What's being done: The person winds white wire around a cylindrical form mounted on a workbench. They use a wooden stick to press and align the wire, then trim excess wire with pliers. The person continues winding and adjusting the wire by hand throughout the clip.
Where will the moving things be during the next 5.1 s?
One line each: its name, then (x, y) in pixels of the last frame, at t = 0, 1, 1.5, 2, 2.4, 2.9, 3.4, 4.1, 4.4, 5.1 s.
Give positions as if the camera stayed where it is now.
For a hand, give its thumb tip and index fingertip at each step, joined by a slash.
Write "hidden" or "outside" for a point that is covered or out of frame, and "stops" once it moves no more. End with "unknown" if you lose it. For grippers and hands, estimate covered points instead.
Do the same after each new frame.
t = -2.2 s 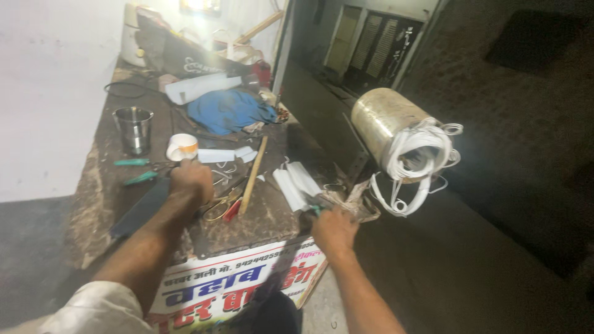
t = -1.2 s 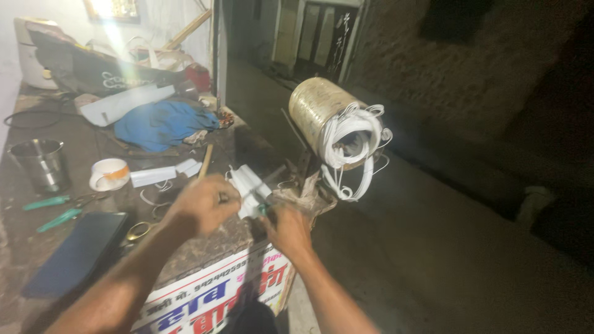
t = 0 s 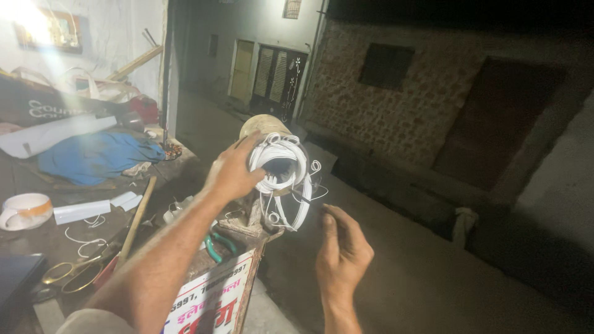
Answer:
thin dark stick: (303, 199) (275, 187) (271, 179) (270, 178) (265, 178) (262, 175) (255, 175) hidden hidden hidden
left hand: (262, 172)/(260, 130) (242, 192)/(248, 170) (243, 190)/(251, 172) (238, 192)/(248, 174) (230, 190)/(248, 174) (227, 190)/(252, 166) (231, 194)/(255, 163) (222, 185)/(238, 141) (225, 189)/(241, 141) (238, 179)/(245, 136)
right hand: (329, 216)/(329, 209) (290, 188)/(293, 183) (282, 177)/(284, 173) (281, 177)/(283, 172) (272, 179)/(275, 174) (268, 191)/(269, 182) (255, 190)/(258, 181) (261, 184)/(263, 182) (266, 181)/(262, 173) (266, 170)/(271, 172)

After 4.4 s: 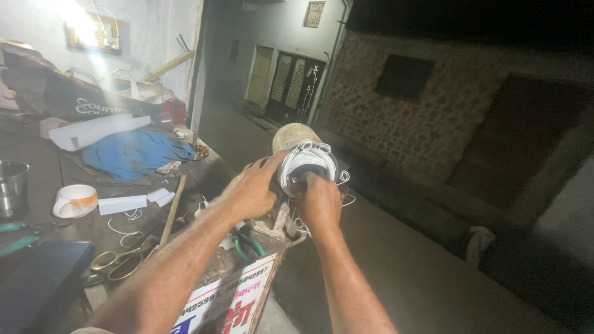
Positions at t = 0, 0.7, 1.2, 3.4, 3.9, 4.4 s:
left hand: (267, 195)/(284, 151) (278, 186)/(288, 147) (283, 184)/(291, 150) (138, 247)/(134, 244) (135, 241)/(126, 241) (160, 228)/(168, 229)
right hand: (303, 190)/(299, 183) (301, 180)/(305, 182) (305, 177)/(310, 179) unknown

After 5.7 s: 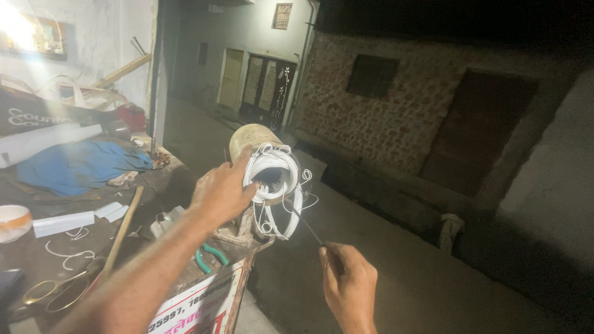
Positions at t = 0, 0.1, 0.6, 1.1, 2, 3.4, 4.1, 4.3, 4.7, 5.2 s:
thin dark stick: (311, 231) (316, 223) (295, 186) (293, 184) (292, 186) hidden hidden hidden hidden hidden
left hand: (257, 187)/(248, 144) (257, 183)/(248, 144) (267, 188)/(258, 151) (267, 188)/(258, 150) (267, 190)/(255, 145) (257, 190)/(252, 144) stops
right hand: (324, 250)/(328, 246) (326, 239)/(331, 238) (301, 201)/(304, 198) (295, 196)/(300, 192) (298, 205)/(300, 197) (292, 187)/(305, 162) (289, 176)/(300, 162) (287, 178)/(302, 162) (289, 168)/(302, 157) (291, 168)/(304, 155)

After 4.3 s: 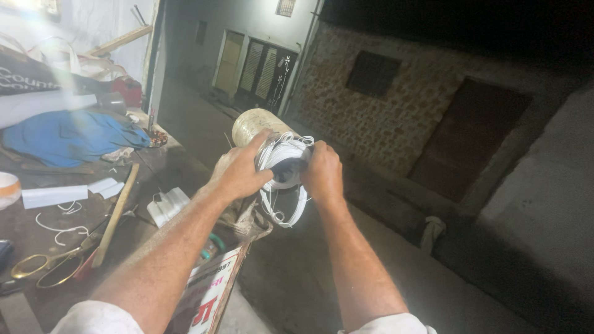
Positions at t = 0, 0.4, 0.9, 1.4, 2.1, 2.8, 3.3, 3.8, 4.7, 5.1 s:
left hand: (267, 175)/(268, 129) (265, 173)/(266, 126) (263, 173)/(264, 127) (264, 171)/(264, 126) (260, 172)/(228, 129) (277, 180)/(259, 184) (280, 179)/(251, 177) (273, 197)/(263, 171) (270, 184)/(270, 179) (268, 193)/(268, 179)
right hand: (298, 167)/(314, 152) (300, 157)/(315, 147) (302, 158)/(316, 145) (297, 158)/(311, 143) (308, 195)/(310, 200) (284, 175)/(289, 192) (284, 174)/(296, 184) (290, 195)/(294, 175) (291, 186)/(289, 175) (287, 190)/(283, 179)

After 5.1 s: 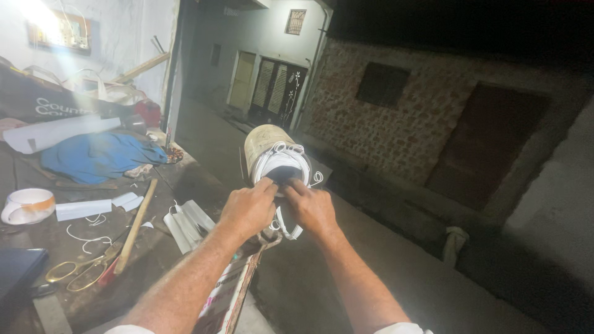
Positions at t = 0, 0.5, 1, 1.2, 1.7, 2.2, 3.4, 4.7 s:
left hand: (272, 203)/(272, 189) (271, 206)/(273, 184) (280, 212)/(274, 183) (279, 213)/(278, 183) (267, 204)/(259, 200) (266, 200)/(259, 201) (259, 199)/(257, 192) (270, 222)/(274, 212)
right hand: (290, 200)/(286, 188) (287, 201)/(287, 189) (296, 212)/(311, 204) (291, 203)/(305, 200) (290, 191)/(305, 190) (292, 199)/(310, 193) (292, 211)/(283, 192) (295, 207)/(289, 190)

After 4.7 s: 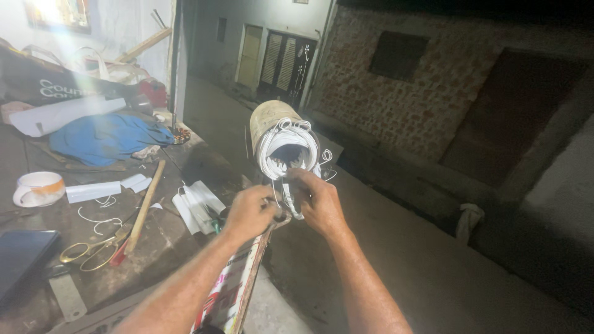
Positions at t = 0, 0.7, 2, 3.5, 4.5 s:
metal cylinder (motor stator) wound with white wire: (283, 140) (294, 140) (280, 135) (281, 128) (282, 130)
left hand: (274, 206)/(277, 196) (227, 171)/(223, 147) (264, 149)/(253, 120) (275, 153)/(259, 131) (275, 149)/(254, 125)
right hand: (298, 190)/(291, 173) (343, 183)/(346, 162) (270, 172)/(276, 154) (274, 171)/(280, 166) (272, 167)/(279, 162)

